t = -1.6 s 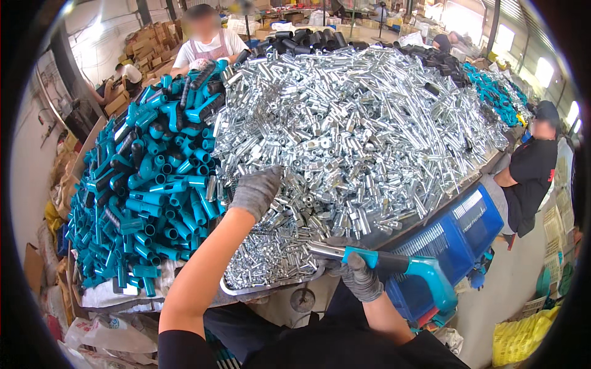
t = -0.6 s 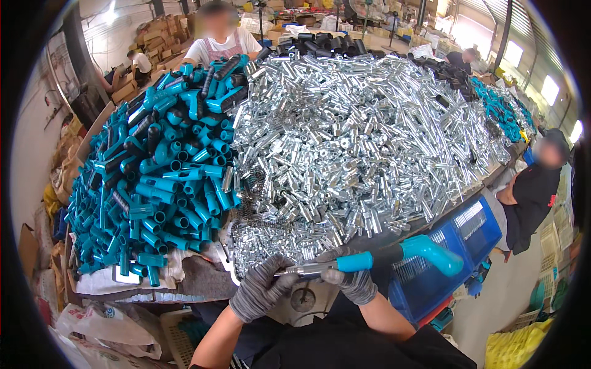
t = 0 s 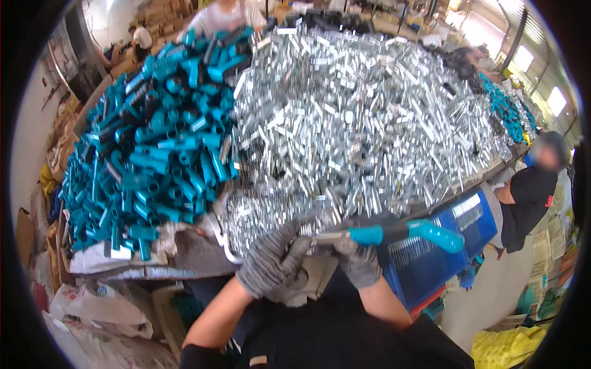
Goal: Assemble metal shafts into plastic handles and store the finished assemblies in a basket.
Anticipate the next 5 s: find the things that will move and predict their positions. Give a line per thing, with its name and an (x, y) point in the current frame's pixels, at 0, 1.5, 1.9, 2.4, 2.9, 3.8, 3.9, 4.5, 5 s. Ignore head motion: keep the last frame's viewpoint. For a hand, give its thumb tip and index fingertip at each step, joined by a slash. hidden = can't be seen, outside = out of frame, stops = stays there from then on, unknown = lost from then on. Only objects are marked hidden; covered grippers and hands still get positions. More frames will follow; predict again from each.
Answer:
teal and black pistol-grip tool: (392, 232) (345, 277) (312, 282) (311, 285) (307, 285) hidden hidden hidden hidden
left hand: (309, 245)/(306, 218) (295, 281)/(293, 274) (270, 268)/(264, 259) (272, 265)/(266, 256) (274, 264)/(269, 255) (348, 265)/(344, 249) (352, 280)/(352, 263) (305, 285)/(306, 272) (318, 297)/(315, 286)
right hand: (339, 238)/(330, 227) (382, 255)/(363, 260) (314, 288)/(318, 280) (314, 291)/(316, 281) (311, 291)/(314, 283) (292, 299)/(291, 290) (288, 292)/(291, 283) (281, 281)/(289, 278) (299, 266)/(297, 270)

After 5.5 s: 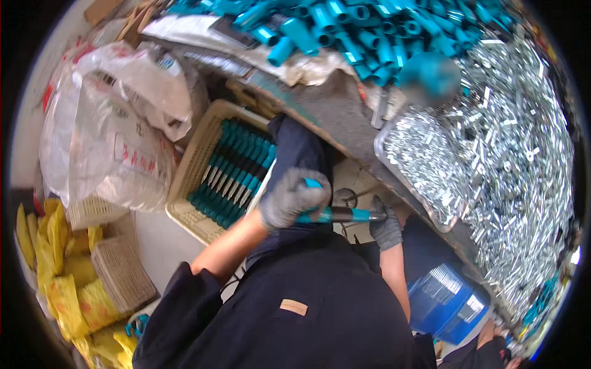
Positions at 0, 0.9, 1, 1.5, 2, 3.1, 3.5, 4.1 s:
teal and black pistol-grip tool: (332, 215) (258, 201) (260, 207) hidden hidden hidden hidden hidden
left hand: (326, 197)/(326, 201) (240, 226)/(240, 213) (249, 232)/(250, 229) (239, 168)/(233, 159) (391, 120)/(390, 86) (360, 116)/(360, 95) (386, 118)/(382, 104) (366, 114)/(363, 107)
right hand: (386, 202)/(377, 196) (387, 215)/(377, 213) (386, 215)/(376, 213) (382, 227)/(382, 218) (469, 222)/(469, 226) (452, 198)/(448, 203) (452, 196)/(450, 196) (453, 205)/(454, 197)

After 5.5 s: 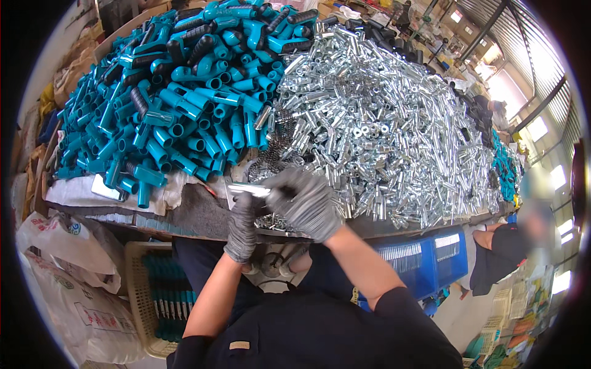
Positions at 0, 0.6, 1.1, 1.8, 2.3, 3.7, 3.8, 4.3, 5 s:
thick metal barrel tube: (249, 191) (224, 191) (222, 190) (223, 188) (276, 228) (213, 192) (213, 194) (274, 245) (301, 210)
slim metal shaft: hidden hidden hidden (294, 119) (336, 197) hidden hidden hidden hidden
left hand: (245, 194)/(256, 188) (233, 197)/(229, 188) (231, 195)/(228, 188) (225, 196)/(225, 188) (275, 239)/(269, 221) (218, 198)/(212, 196) (217, 199)/(214, 197) (270, 258)/(268, 240) (303, 218)/(297, 216)
right hand: (270, 195)/(269, 187) (311, 96)/(312, 90) (321, 116)/(324, 103) (306, 119)/(316, 129) (293, 225)/(293, 205) (323, 118)/(322, 104) (334, 111)/(333, 98) (319, 249)/(309, 235) (364, 257)/(354, 252)

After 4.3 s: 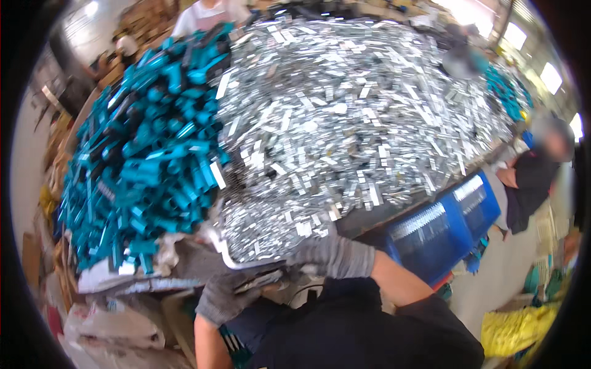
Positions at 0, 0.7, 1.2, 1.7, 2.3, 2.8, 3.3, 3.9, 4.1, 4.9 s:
thick metal barrel tube: (259, 280) (274, 236) (249, 223) (258, 223) (268, 224) (270, 226) (267, 222) (305, 252) (275, 259) (281, 266)
metal plunger rod with thick end: hidden hidden hidden hidden hidden hidden hidden (336, 232) (307, 243) (314, 230)
left hand: (260, 292)/(254, 274) (277, 244)/(273, 242) (253, 231)/(258, 241) (250, 250)/(242, 236) (275, 233)/(275, 240) (276, 235)/(278, 242) (268, 234)/(268, 238) (319, 260)/(313, 250) (293, 270)/(291, 264) (277, 270)/(277, 268)
right hand: (302, 269)/(290, 258) (364, 254)/(353, 250) (393, 247)/(392, 242) (389, 236)/(388, 236) (390, 234)/(391, 236) (389, 233)/(390, 235) (385, 231)/(386, 230) (337, 238)/(332, 235) (314, 233)/(304, 243) (324, 217)/(320, 218)

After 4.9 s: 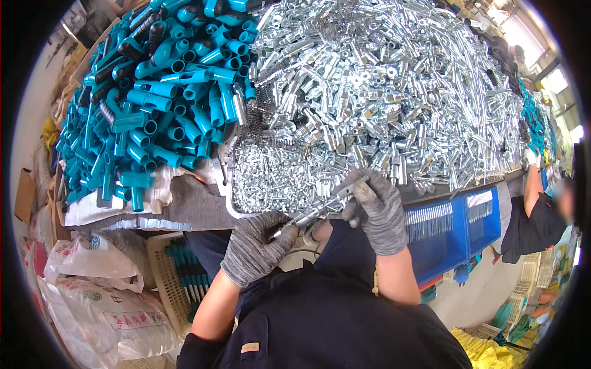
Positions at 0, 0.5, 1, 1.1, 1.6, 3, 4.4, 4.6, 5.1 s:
thick metal barrel tube: (294, 224) (285, 221) (287, 217) (284, 217) (294, 214) (284, 208) hidden hidden (286, 209)
metal plunger rod with thick end: (344, 192) (339, 189) (342, 182) (341, 182) (346, 181) (303, 194) hidden hidden (306, 195)
teal slotted plastic handle sleeve: (228, 103) (228, 103) (228, 103) (228, 103) (228, 103) (228, 103) (228, 93) (283, 81) (373, 190)
left hand: (289, 228)/(289, 225) (291, 226)/(290, 221) (295, 221)/(290, 216) (294, 221)/(288, 215) (283, 224)/(287, 219) (277, 214)/(281, 213) (280, 183)/(279, 183) (282, 181)/(282, 183) (281, 214)/(284, 215)
right hand: (361, 180)/(351, 180) (357, 175)/(344, 177) (359, 169)/(347, 172) (358, 171)/(346, 173) (362, 170)/(350, 170) (325, 172)/(302, 170) (229, 115)/(233, 82) (292, 70)/(285, 75) (378, 173)/(382, 151)

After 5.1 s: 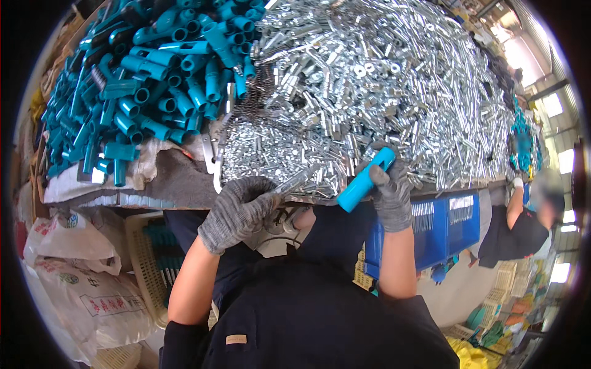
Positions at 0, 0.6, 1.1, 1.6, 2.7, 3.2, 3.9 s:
thick metal barrel tube: (280, 191) (286, 210) hidden hidden hidden (303, 170) (317, 226)
teal slotted plastic handle sleeve: (367, 179) (330, 191) (287, 187) (256, 164) (282, 165) (351, 143) (311, 168)
left hand: (274, 195)/(276, 197) (285, 188)/(292, 198) (282, 204)/(282, 190) (256, 178)/(256, 175) (282, 188)/(275, 167) (278, 160)/(273, 150) (264, 149)/(263, 142)
right hand: (374, 163)/(379, 142) (350, 173)/(341, 171) (310, 176)/(303, 160) (304, 164)/(307, 158) (288, 166)/(278, 153) (363, 141)/(338, 135) (325, 162)/(297, 167)

